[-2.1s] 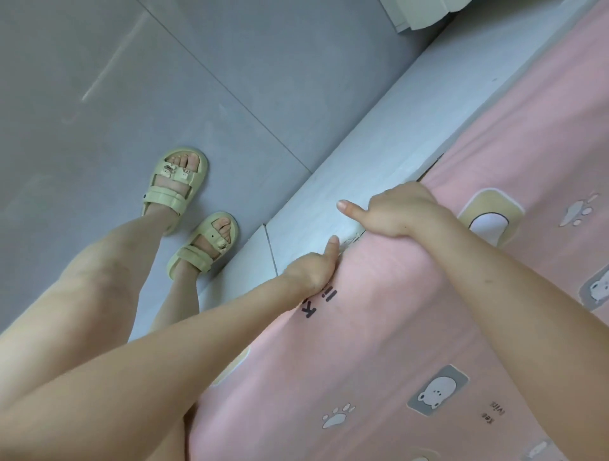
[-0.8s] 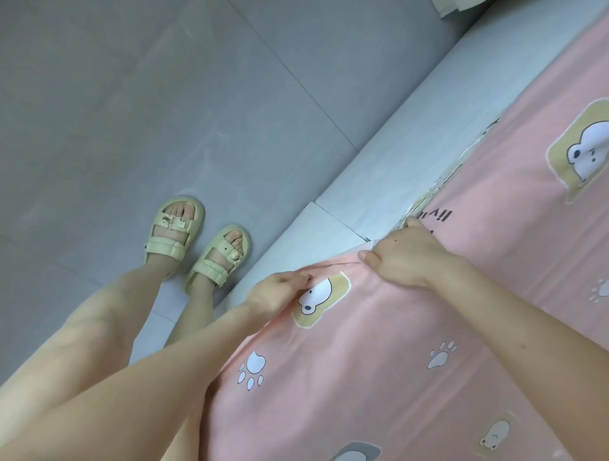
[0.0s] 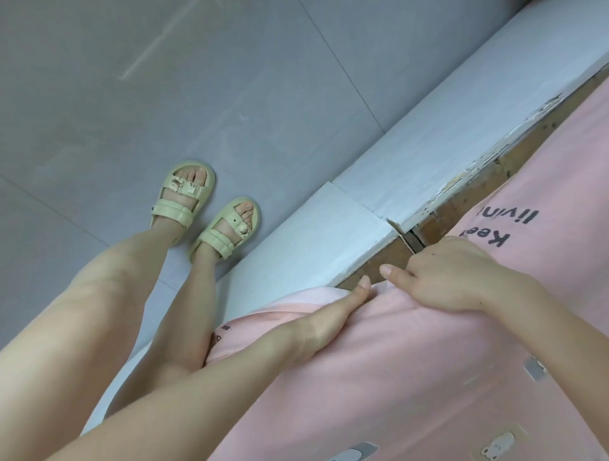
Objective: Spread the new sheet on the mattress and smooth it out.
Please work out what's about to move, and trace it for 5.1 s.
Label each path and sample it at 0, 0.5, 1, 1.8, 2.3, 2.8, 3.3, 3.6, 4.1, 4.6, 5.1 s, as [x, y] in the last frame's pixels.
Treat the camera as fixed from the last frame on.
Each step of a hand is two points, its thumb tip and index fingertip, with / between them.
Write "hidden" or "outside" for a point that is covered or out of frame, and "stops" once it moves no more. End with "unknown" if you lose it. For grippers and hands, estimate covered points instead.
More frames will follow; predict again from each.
pink bear-print bed sheet: [457, 371] [440, 371] [374, 409] outside [348, 455] [356, 427] [367, 437] [324, 440] outside outside outside
left hand: [369, 279]/[391, 295] [302, 248]/[319, 287] [255, 292]/[257, 285] [276, 359]/[298, 346] [299, 317]/[321, 342] [259, 339]/[273, 361] [189, 391]/[203, 376] [184, 393]/[196, 385] [180, 425]/[174, 448] [176, 402]/[170, 426] [139, 434]/[154, 441]
right hand: [379, 261]/[425, 288] [340, 259]/[370, 265] [273, 322]/[303, 333] [251, 365]/[267, 384] [270, 354]/[291, 349] [270, 313]/[302, 322] [228, 424]/[261, 392] [184, 396]/[224, 379] [194, 384]/[229, 387] [202, 391]/[221, 381] [186, 418]/[208, 404]

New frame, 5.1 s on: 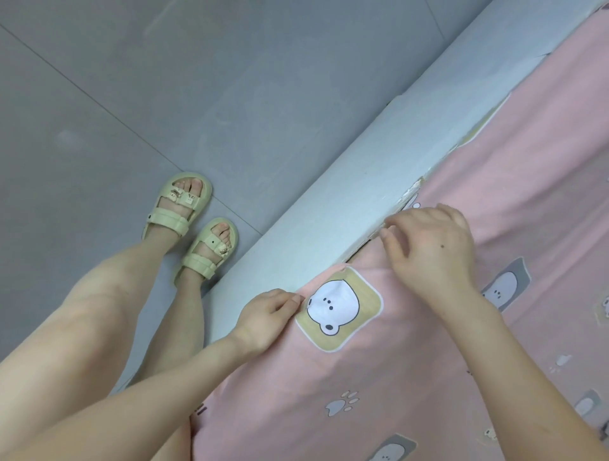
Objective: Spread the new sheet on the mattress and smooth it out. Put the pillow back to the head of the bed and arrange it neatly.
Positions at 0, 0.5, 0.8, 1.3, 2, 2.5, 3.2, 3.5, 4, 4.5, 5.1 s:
pink bear-print bed sheet: [438, 333] [440, 312] [409, 326] [308, 437] [289, 453] [295, 451] outside outside [579, 269] stops
left hand: [295, 294]/[310, 302] [303, 290]/[318, 314] [238, 297]/[262, 322] [205, 364]/[211, 376] [226, 387]/[243, 379] [236, 384]/[253, 378] [229, 345]/[228, 353] [239, 437]/[248, 409] outside outside outside
right hand: [387, 228]/[388, 231] [318, 285]/[332, 296] [293, 306]/[302, 308] [232, 348]/[251, 369] [219, 382]/[244, 372] [292, 369]/[297, 340] [342, 413]/[383, 409] outside outside outside outside

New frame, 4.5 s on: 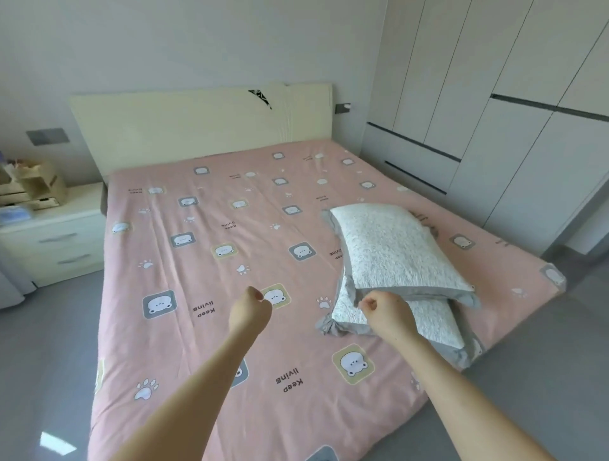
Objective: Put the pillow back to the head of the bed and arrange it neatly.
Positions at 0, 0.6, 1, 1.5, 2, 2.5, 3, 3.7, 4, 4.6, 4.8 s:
white floral pillow with gray trim: [398, 250] [398, 250] [398, 250] [392, 255] [394, 264] [373, 306] [278, 391] outside outside outside [41, 306]
left hand: [258, 304]/[262, 297] [363, 251]/[357, 252] [385, 252]/[360, 252] [372, 232]/[346, 234] [372, 233]/[354, 238] [343, 280]/[333, 291] [207, 388]/[182, 429] outside outside outside outside
right hand: [363, 301]/[366, 312] [429, 258]/[434, 259] [427, 252]/[439, 252] [401, 226]/[419, 223] [406, 229]/[415, 228] [384, 245]/[395, 249] [293, 279]/[301, 274] outside outside outside [0, 220]/[20, 232]

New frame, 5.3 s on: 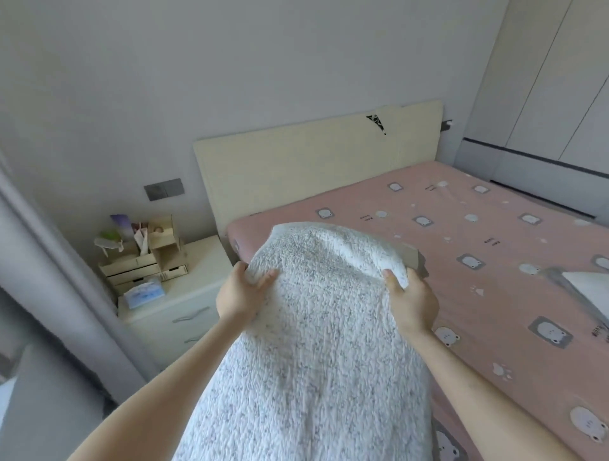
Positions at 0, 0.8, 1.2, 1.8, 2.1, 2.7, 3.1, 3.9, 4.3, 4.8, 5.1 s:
white floral pillow with gray trim: [319, 342] [304, 255] [313, 228] [335, 218] stops
left hand: [279, 266]/[251, 274] [287, 179]/[278, 183] [300, 164]/[296, 167] [327, 185]/[330, 179] [354, 192]/[360, 189] [453, 313]/[457, 318] outside unknown
right hand: [389, 270]/[403, 288] [335, 195]/[345, 201] [338, 180]/[347, 187] [357, 203]/[361, 204] [373, 207]/[375, 208] [473, 412]/[464, 425] outside unknown

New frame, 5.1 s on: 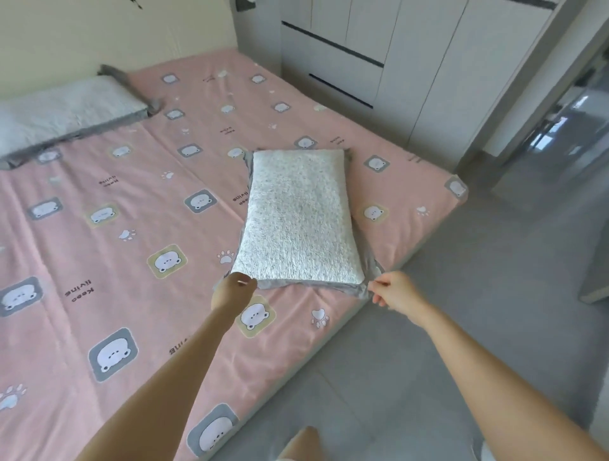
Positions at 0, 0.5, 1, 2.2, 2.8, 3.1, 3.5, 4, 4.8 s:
white floral pillow with gray trim: [300, 217] [300, 217] [301, 217] [345, 159] [459, 99] [470, 83] [451, 55] [402, 35] [309, 24]
left hand: [253, 278]/[252, 281] [276, 207]/[264, 211] [281, 193]/[272, 195] [323, 119]/[310, 125] [445, 61]/[432, 70] [462, 39]/[450, 50] [442, 18]/[432, 28] [396, 1]/[388, 14] outside/[295, 5]
right hand: [371, 285]/[371, 297] [357, 195]/[357, 201] [329, 177]/[344, 184] [383, 116]/[383, 125] [496, 43]/[490, 49] [503, 28]/[497, 39] [476, 8]/[473, 18] outside outside

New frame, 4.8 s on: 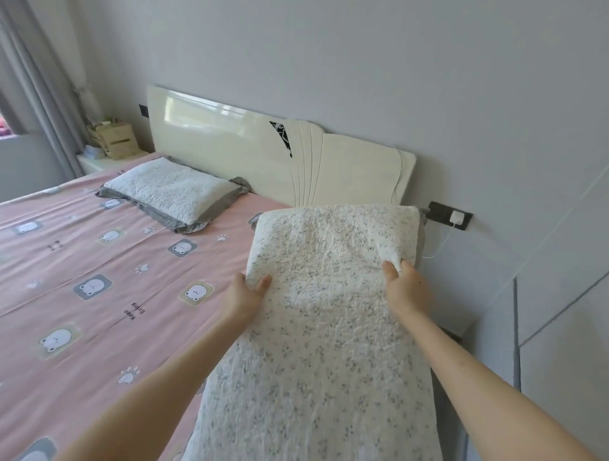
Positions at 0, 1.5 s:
white floral pillow with gray trim: [324, 333] [274, 214]
left hand: [269, 272]/[252, 280] [247, 214]/[232, 219]
right hand: [389, 259]/[402, 258] [277, 191]/[272, 187]

